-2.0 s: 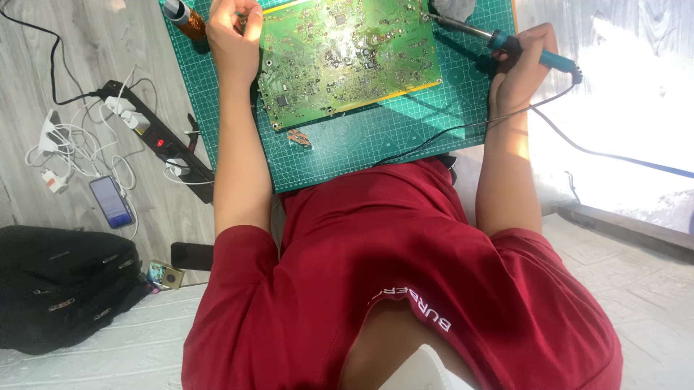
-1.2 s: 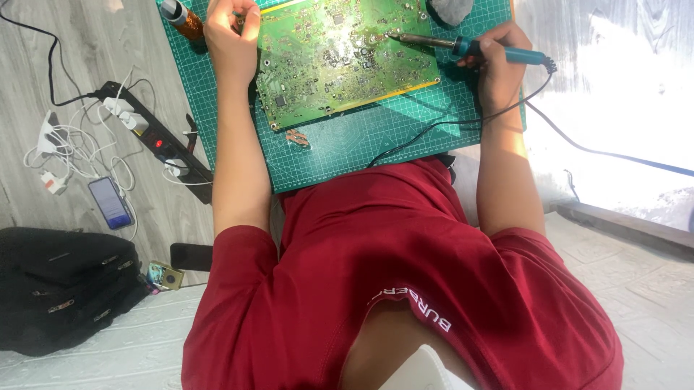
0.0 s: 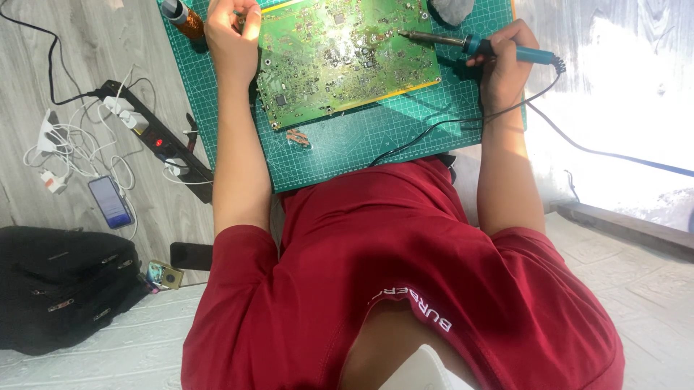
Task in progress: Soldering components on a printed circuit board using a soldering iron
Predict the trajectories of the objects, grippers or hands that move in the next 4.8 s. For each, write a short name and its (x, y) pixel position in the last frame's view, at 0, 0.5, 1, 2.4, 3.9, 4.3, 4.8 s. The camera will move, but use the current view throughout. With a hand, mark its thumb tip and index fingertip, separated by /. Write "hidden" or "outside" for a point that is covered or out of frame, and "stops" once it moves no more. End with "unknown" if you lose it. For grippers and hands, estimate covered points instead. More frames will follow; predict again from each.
teal-handled soldering iron: (476, 44) (488, 43) (499, 41) stops
right hand: (500, 41)/(495, 45) (512, 42)/(507, 42) (529, 42)/(522, 45) stops

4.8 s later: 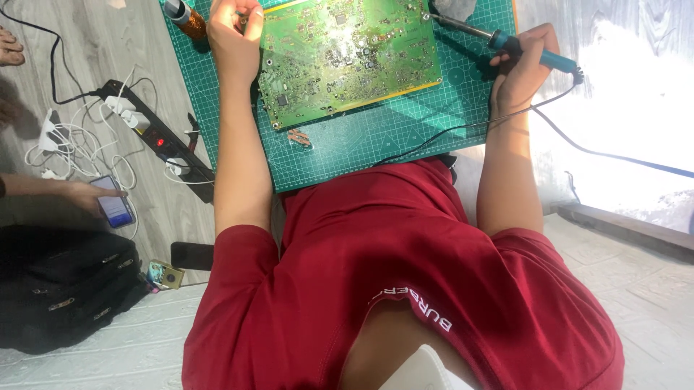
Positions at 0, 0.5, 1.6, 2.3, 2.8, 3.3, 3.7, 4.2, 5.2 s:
teal-handled soldering iron: (501, 40) (503, 39) (471, 46) (469, 46) (502, 43) stops
right hand: (530, 41)/(523, 44) (533, 41)/(524, 44) (493, 42)/(489, 44) (492, 43)/(487, 45) (531, 41)/(520, 46) stops

